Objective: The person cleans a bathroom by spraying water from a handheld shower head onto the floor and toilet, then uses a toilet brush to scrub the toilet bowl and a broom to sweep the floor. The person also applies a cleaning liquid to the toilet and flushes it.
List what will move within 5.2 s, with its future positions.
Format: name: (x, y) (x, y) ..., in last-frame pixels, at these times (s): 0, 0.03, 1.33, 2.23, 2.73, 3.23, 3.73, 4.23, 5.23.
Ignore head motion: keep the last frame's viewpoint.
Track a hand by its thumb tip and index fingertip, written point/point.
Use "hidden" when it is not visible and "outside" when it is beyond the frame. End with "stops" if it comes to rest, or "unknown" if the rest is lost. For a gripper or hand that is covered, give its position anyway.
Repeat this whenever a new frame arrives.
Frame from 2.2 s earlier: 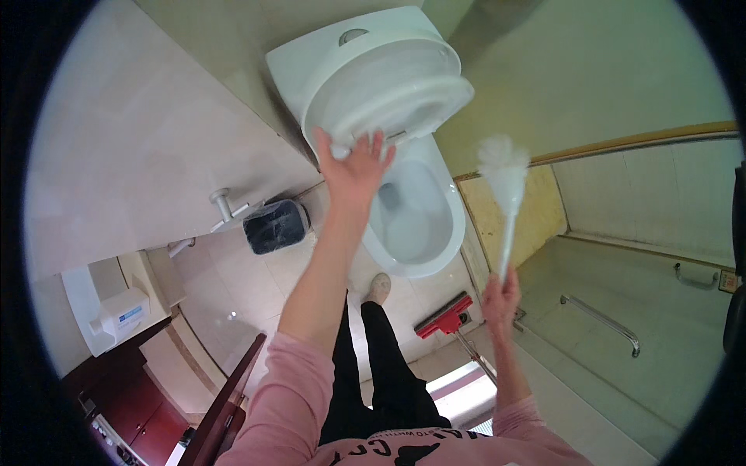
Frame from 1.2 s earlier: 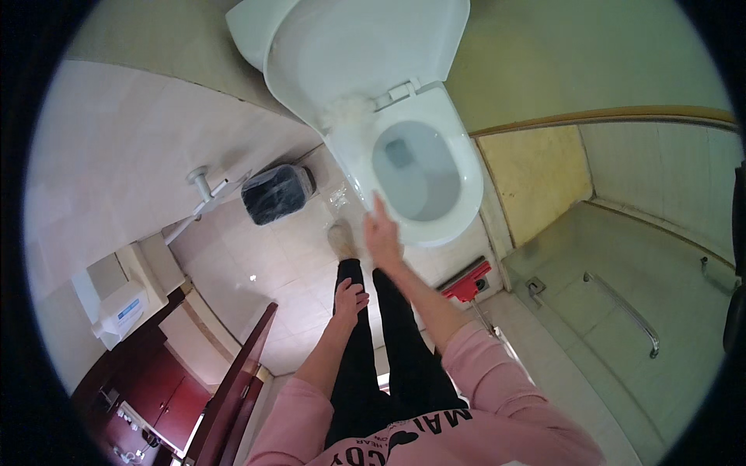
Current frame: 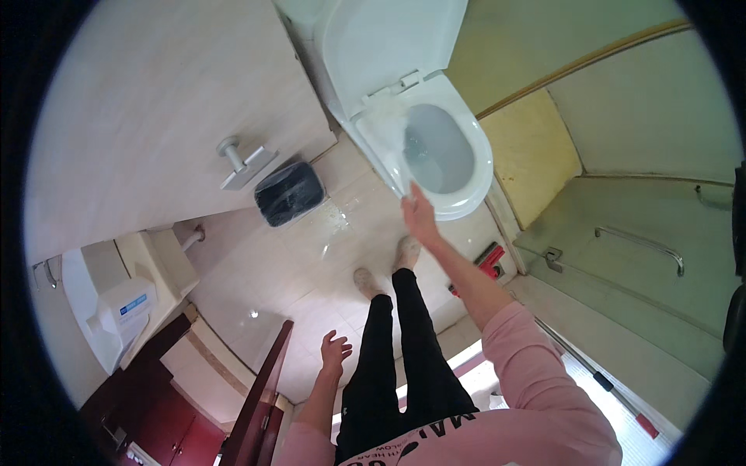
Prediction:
white toilet brush: (392, 142) (397, 140) (409, 150) (465, 116) (402, 154) (500, 193) (418, 153) (457, 95) (461, 62)
left hand: (345, 338)/(335, 330) (345, 338)/(335, 330) (348, 323)/(340, 316) (363, 319)/(354, 311) (344, 341)/(334, 332) (345, 328)/(337, 318) (347, 335)/(338, 329) (366, 316)/(357, 308) outside
right hand: (412, 194)/(419, 177) (408, 200)/(414, 181) (431, 209)/(432, 195) (487, 180)/(486, 165) (416, 217)/(421, 193) (501, 257)/(509, 234) (435, 174)/(434, 173) (490, 175)/(485, 158) (474, 123)/(478, 109)

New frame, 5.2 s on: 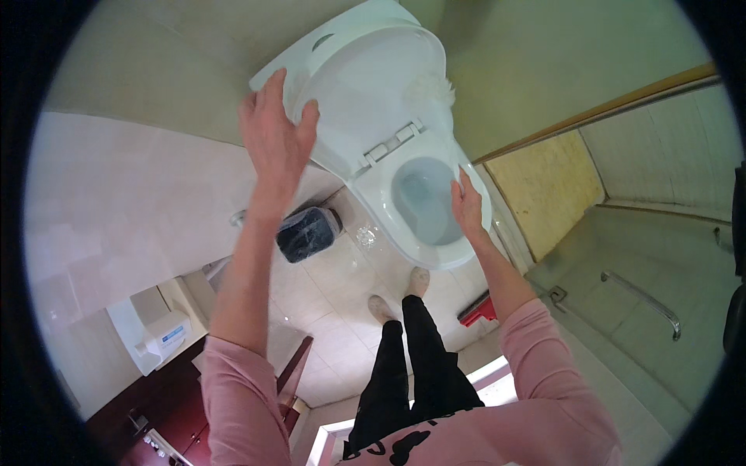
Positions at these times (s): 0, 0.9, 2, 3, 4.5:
white toilet brush: (441, 118) (559, 247) (328, 188) (357, 161) (354, 161)
white toilet lid: (367, 91) (431, 195) (415, 195) stops
left hand: (307, 110)/(289, 80) (435, 274)/(440, 261) (376, 345)/(367, 333) (325, 342)/(313, 328) (259, 324)/(255, 307)
right hand: (455, 184)/(461, 166) (542, 327)/(551, 311) (331, 231)/(334, 220) (343, 209)/(358, 196) (329, 195)/(348, 182)

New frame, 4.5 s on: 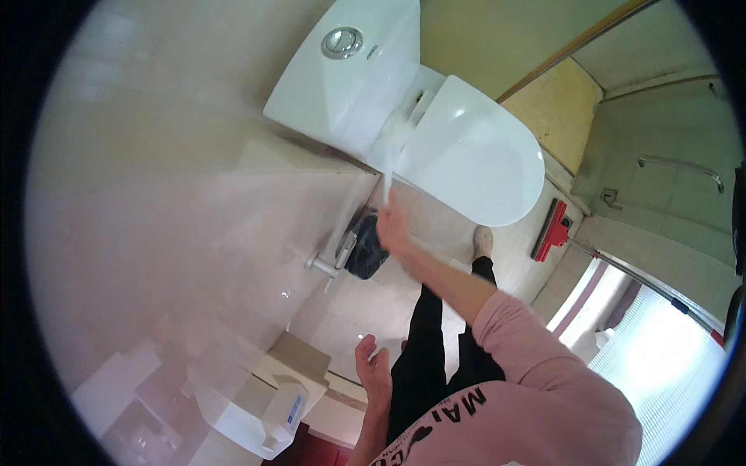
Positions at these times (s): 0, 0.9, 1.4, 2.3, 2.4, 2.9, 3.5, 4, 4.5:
white toilet brush: (390, 151) (392, 183) (474, 99) (427, 20) (388, 65) outside (333, 83) (533, 111) (517, 144)
left hand: (381, 353)/(367, 340) (379, 341)/(365, 326) (380, 342)/(367, 329) (399, 325)/(385, 313) (400, 326)/(386, 313) (400, 332)/(387, 320) (420, 321)/(407, 309) (426, 322)/(415, 311) (462, 313)/(451, 302)
right hand: (383, 195)/(393, 175) (405, 254)/(412, 231) (460, 147)/(466, 130) (457, 111)/(459, 84) (435, 140)/(433, 111) (432, 62)/(430, 40) (417, 150)/(407, 121) (551, 168)/(552, 145) (527, 196)/(530, 176)

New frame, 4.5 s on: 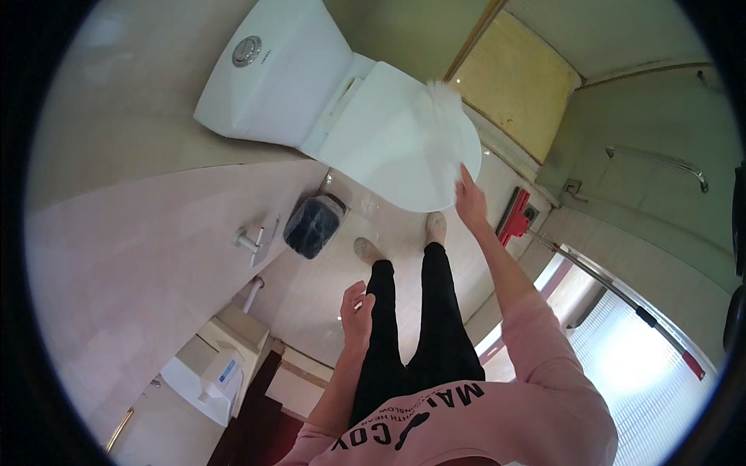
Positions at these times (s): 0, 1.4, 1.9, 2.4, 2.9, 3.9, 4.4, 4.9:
white toilet brush: (448, 130) (458, 212) (506, 165) (498, 161) (496, 149) (548, 176) (548, 199) (547, 178)
white toilet seat: hidden hidden hidden hidden hidden (405, 143) (404, 145) (314, 79)
white toilet lid: (399, 140) (399, 140) (399, 140) (400, 137) (399, 138) (302, 78) stops
left hand: (371, 297)/(362, 285) (417, 280)/(407, 271) (430, 235)/(425, 232) (436, 214)/(430, 210) (429, 207)/(430, 202) (359, 165)/(354, 160) (438, 211)/(437, 173) (268, 124)/(255, 87)
right hand: (457, 185)/(461, 164) (505, 260)/(501, 239) (488, 186)/(485, 186) (480, 168)/(470, 169) (491, 168)/(480, 167) (541, 211)/(533, 210) (542, 236)/(533, 234) (539, 219)/(531, 217)

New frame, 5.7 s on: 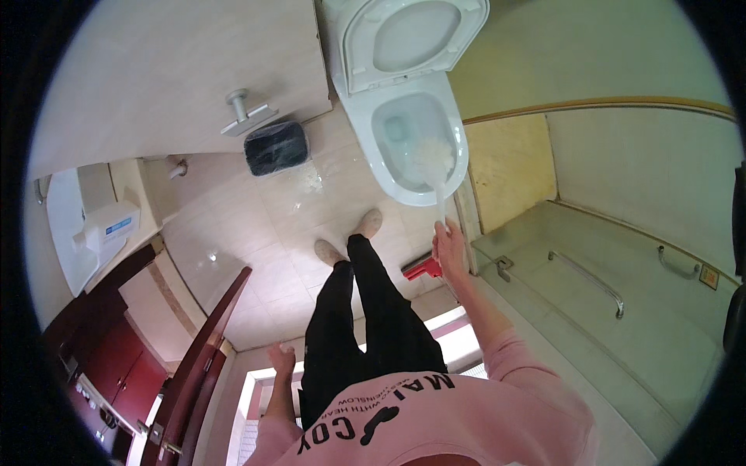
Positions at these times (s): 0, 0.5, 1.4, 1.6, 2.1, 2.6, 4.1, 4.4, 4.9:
white toilet brush: (437, 177) (463, 150) (418, 149) (411, 145) (409, 143) (422, 133) (295, 200) (222, 229) (159, 269)
dark red wooden door: (192, 367) (192, 367) (192, 367) (192, 367) (172, 430) (202, 449) (248, 453) stops
white cleaner bottle with blue label: (112, 225) (112, 225) (112, 225) (112, 225) (112, 225) (112, 225) (137, 273) (198, 356) (232, 391)
left hand: (290, 347)/(280, 340) (280, 330)/(273, 322) (252, 330)/(240, 319) (185, 351)/(162, 343) (204, 379)/(181, 376) (257, 397)/(239, 395) (142, 283)/(121, 283) (198, 351)/(188, 363) (231, 387)/(230, 398)
right hand: (439, 223)/(439, 219) (469, 189)/(471, 183) (445, 164)/(438, 165) (434, 165)/(426, 154) (426, 164)/(426, 170) (428, 177)/(428, 174) (333, 234)/(332, 215) (252, 237)/(249, 223) (170, 267)/(169, 256)

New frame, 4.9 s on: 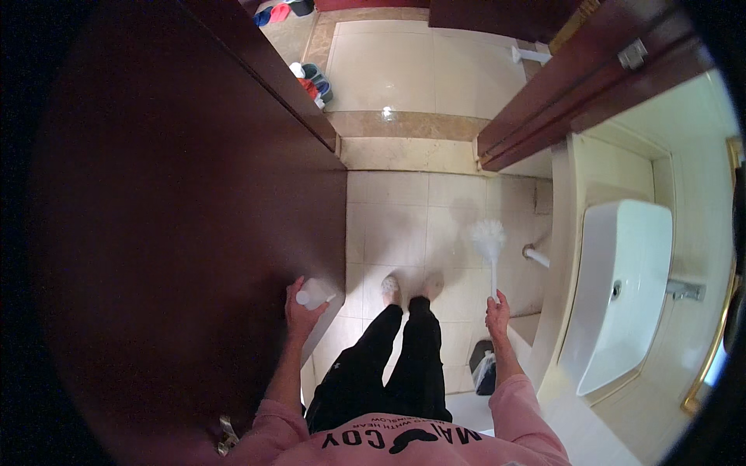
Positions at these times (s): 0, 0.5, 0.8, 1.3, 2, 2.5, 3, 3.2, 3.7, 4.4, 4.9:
white toilet brush: (492, 254) (491, 211) (483, 167) (472, 155) (456, 147) (472, 162) (371, 163) (366, 160) (453, 180) (475, 209) (476, 201)
white cleaner bottle with blue label: (315, 294) (328, 235) (343, 120) (305, 62) (308, 64) hidden hidden hidden hidden hidden hidden
left hand: (325, 304)/(300, 279) (336, 237)/(318, 228) (347, 117)/(332, 113) (310, 65)/(298, 59) (318, 87)/(305, 82) (389, 169)/(375, 169) (409, 228)/(402, 226) (439, 237)/(438, 230) (442, 264)/(440, 257) (452, 265)/(453, 258) (450, 273)/(452, 266)
right hand: (490, 300)/(496, 291) (494, 250)/(497, 244) (493, 204)/(494, 200) (481, 177)/(486, 178) (463, 164)/(468, 165) (488, 191)/(490, 189) (400, 183)/(396, 176) (393, 178)/(389, 169) (466, 209)/(466, 198) (485, 229)/(488, 221) (477, 232)/(482, 222)

